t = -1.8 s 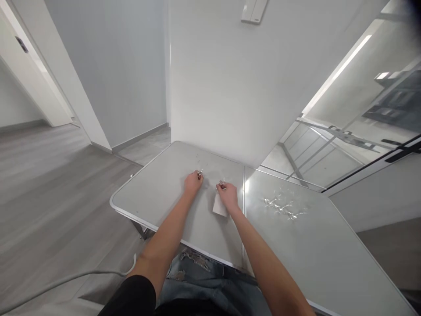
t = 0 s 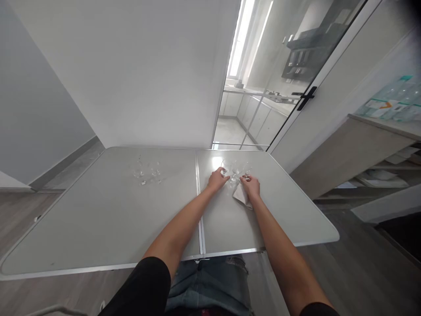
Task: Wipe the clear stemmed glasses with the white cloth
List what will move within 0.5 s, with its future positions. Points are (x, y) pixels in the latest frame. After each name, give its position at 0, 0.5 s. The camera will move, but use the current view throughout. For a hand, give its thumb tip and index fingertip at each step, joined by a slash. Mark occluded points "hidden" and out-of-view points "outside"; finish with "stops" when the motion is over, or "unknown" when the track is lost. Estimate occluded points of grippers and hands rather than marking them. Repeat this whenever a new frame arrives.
clear stemmed glass: (224, 169) (197, 176)
left hand: (229, 177)/(226, 172) (201, 183)/(203, 184)

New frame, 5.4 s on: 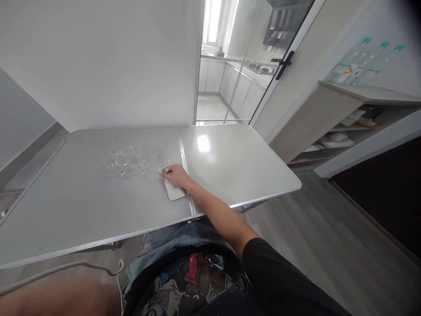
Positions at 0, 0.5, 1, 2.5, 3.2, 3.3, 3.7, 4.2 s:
white cloth: (174, 189) (175, 188) (187, 178) (198, 149) (189, 157) (187, 156) (187, 159) (186, 162)
clear stemmed glass: (163, 165) (168, 164) (184, 151) (186, 153) (184, 159) (183, 158) (184, 163) (182, 164)
right hand: (161, 174)/(162, 176) (163, 170)/(164, 174) (175, 158)/(174, 164) (196, 152)/(198, 149) (194, 148)/(192, 149) (192, 149)/(190, 148) (193, 156)/(186, 147) (191, 157)/(186, 146)

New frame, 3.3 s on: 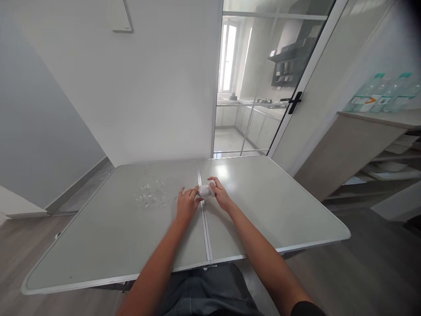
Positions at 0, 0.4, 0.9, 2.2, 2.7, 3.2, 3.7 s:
white cloth: (206, 190) (205, 193) (205, 196) (207, 193) (207, 191) (216, 183) (206, 182)
right hand: (211, 184)/(208, 181) (212, 190)/(205, 181) (210, 191)/(205, 179) (211, 186)/(209, 177) (212, 187)/(208, 178) (224, 177)/(224, 168) (213, 183)/(208, 179)

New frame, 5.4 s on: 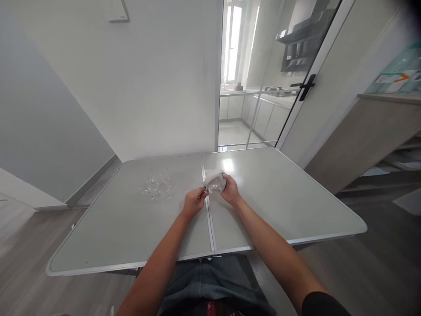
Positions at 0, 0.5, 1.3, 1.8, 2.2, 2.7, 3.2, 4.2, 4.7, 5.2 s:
white cloth: (214, 179) (203, 178) (210, 178) (206, 177) (212, 183) (208, 181) (205, 186) (202, 193) (203, 189) (202, 189)
clear stemmed glass: (212, 187) (202, 186) (207, 184) (206, 186) (212, 192) (204, 184) (197, 182) (192, 184) stops
left hand: (206, 194)/(207, 193) (204, 190)/(201, 191) (205, 189)/(200, 191) (205, 192)/(206, 191) (209, 198)/(211, 196) (204, 189)/(203, 190) (200, 188)/(201, 187) (196, 184)/(195, 180) stops
right hand: (223, 175)/(218, 176) (205, 189)/(200, 180) (218, 175)/(215, 176) (205, 190)/(201, 189) (216, 178)/(216, 182) (212, 178)/(208, 179) (203, 188)/(207, 189) (200, 191)/(201, 191) stops

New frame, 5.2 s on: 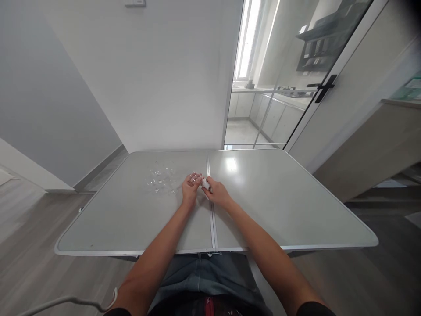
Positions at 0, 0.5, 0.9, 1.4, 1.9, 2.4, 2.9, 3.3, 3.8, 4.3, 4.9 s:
white cloth: (206, 185) (204, 189) (205, 185) (209, 187) (209, 192) (209, 191) (209, 187) (216, 179) (213, 179) (210, 177) (209, 179)
left hand: (201, 178)/(197, 174) (199, 178)/(195, 175) (200, 178)/(196, 174) (202, 179)/(200, 175) (201, 180)/(200, 175) (201, 180)/(201, 175) (202, 180)/(199, 174) (198, 180)/(189, 172) (207, 183)/(199, 175) (207, 184)/(205, 183) (207, 184)/(205, 183)
right hand: (203, 189)/(205, 186) (201, 188)/(203, 187) (204, 190)/(206, 187) (206, 186)/(207, 185) (205, 186)/(204, 188) (206, 185)/(206, 185) (205, 187)/(208, 187) (221, 176)/(223, 174) (216, 176)/(214, 174) stops

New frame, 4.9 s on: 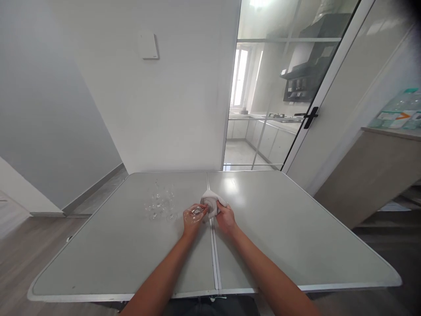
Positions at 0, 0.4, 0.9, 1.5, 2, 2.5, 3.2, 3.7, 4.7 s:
clear stemmed glass: (199, 212) (198, 209) (198, 209) (197, 210) (199, 210) (198, 206) stops
left hand: (208, 208)/(206, 207) (206, 207)/(204, 207) (207, 207)/(204, 207) (207, 207)/(204, 206) (208, 207)/(205, 207) (208, 204)/(205, 204) stops

